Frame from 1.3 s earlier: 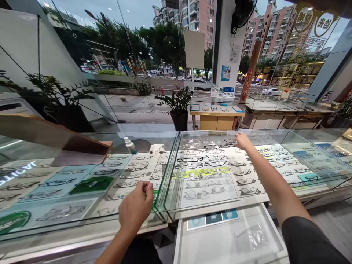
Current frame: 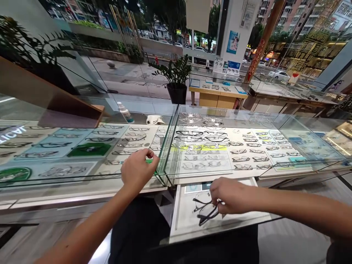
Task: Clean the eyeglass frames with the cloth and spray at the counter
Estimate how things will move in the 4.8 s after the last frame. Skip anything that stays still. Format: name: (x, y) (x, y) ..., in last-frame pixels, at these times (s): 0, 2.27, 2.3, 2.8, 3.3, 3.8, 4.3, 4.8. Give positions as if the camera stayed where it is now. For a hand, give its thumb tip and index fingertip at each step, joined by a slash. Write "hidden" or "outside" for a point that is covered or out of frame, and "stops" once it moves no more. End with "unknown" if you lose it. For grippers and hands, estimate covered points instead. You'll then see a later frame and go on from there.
black thick-templed eyeglasses: (207, 210) (232, 140) (232, 140) (232, 138) stops
black-rimmed eyeglasses: (216, 140) (216, 140) (216, 140) (216, 140) (216, 140) (213, 140) (213, 140) (210, 148)
left hand: (153, 156)/(152, 160) (144, 160)/(138, 166) (144, 159)/(139, 166) (147, 157)/(144, 163) (150, 155)/(148, 160) (142, 160)/(147, 161) (146, 173)/(139, 166) (146, 175)/(137, 169)
right hand: (218, 206)/(215, 210) (232, 139)/(231, 140) (232, 139)/(231, 140) (230, 135)/(230, 135) (201, 164)/(199, 160) (218, 149)/(218, 148) (218, 143)/(218, 144) (217, 151)/(218, 153)

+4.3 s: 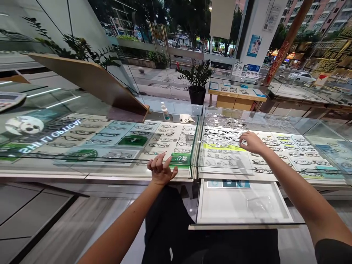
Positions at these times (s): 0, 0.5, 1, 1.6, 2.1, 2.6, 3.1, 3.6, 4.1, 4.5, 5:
black-rimmed eyeglasses: (235, 141) (235, 147) (236, 176) (241, 167) (240, 165) (240, 165) (240, 163) stops
left hand: (175, 165)/(170, 159) (175, 166)/(170, 161) (175, 168)/(166, 163) (173, 168)/(164, 164) stops
right hand: (240, 143)/(240, 144) (242, 151)/(242, 153) (239, 178)/(237, 176) (245, 171)/(243, 171) (245, 171)/(242, 169) (244, 171)/(242, 169) (244, 169)/(241, 166) (245, 172)/(244, 170) (245, 171)/(244, 170) (245, 168)/(241, 166) (236, 196)/(236, 196)

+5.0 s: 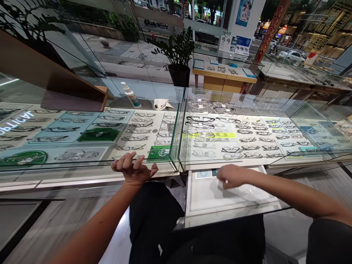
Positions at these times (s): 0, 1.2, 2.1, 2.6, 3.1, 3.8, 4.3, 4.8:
thin dark-rimmed eyeglasses: (224, 119) (227, 148) (229, 143) stops
thin metal eyeglasses: (223, 110) (223, 110) (223, 110) (223, 110) (223, 110) (223, 113) (218, 161) (221, 157)
right hand: (225, 185)/(225, 185) (239, 153)/(228, 150) (230, 147)/(227, 144) (230, 147)/(228, 144) (211, 185)/(215, 185) (223, 118)/(224, 118) (236, 174)/(222, 161) (224, 169)/(219, 157)

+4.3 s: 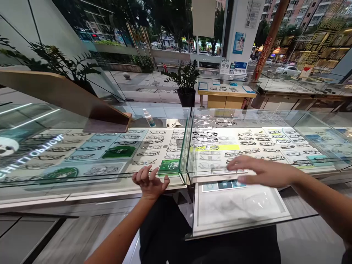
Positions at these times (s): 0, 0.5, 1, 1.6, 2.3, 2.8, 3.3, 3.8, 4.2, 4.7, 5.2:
thin metal eyeglasses: (221, 170) (225, 169) (229, 149) (226, 147) (227, 146) (228, 146) stops
dark half-rim eyeglasses: (226, 123) (226, 123) (226, 123) (226, 123) (226, 123) (226, 123) (226, 123) (226, 123) (224, 124) (227, 127) (228, 204)
left hand: (166, 175)/(158, 171) (164, 176)/(155, 173) (162, 180)/(151, 177) (161, 186)/(147, 183) (161, 185)/(143, 183) (162, 184)/(149, 180) (162, 181)/(150, 180) (161, 181)/(154, 179) (164, 177)/(157, 177) (167, 175)/(156, 174) (165, 175)/(156, 174)
right hand: (239, 182)/(226, 171) (229, 181)/(224, 169) (229, 147)/(229, 144) (229, 143)/(227, 146) (230, 142)/(228, 146) (229, 142)/(228, 146) (229, 141)/(229, 146) (220, 224)/(231, 216) (226, 128)/(226, 129) (231, 131)/(229, 128) (237, 223)/(233, 211)

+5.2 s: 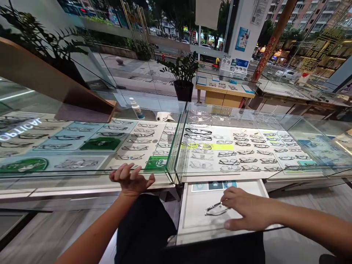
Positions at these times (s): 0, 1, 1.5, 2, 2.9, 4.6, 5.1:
dark half-rim eyeglasses: (217, 210) (222, 141) (222, 139) (223, 136) stops
pale thin-rimmed eyeglasses: (221, 120) (221, 120) (221, 120) (221, 120) (218, 120) (223, 136) (222, 131)
left hand: (153, 172)/(141, 171) (145, 183)/(133, 180) (146, 181)/(128, 179) (151, 176)/(139, 173) (155, 173)/(145, 171) (149, 179)/(136, 176) unknown
right hand: (225, 230)/(222, 215) (222, 137)/(222, 137) (221, 137)/(222, 139) (205, 192)/(206, 191) (219, 121)/(220, 122) (218, 148)/(221, 140) (219, 134)/(221, 133)

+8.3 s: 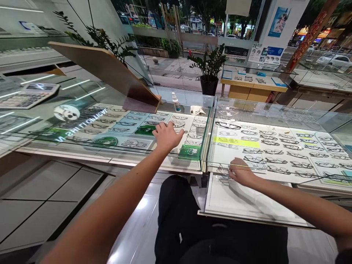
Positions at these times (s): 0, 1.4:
clear-rimmed eyeglasses: (224, 173) (222, 160)
right hand: (230, 172)/(231, 174) (222, 165)/(223, 163)

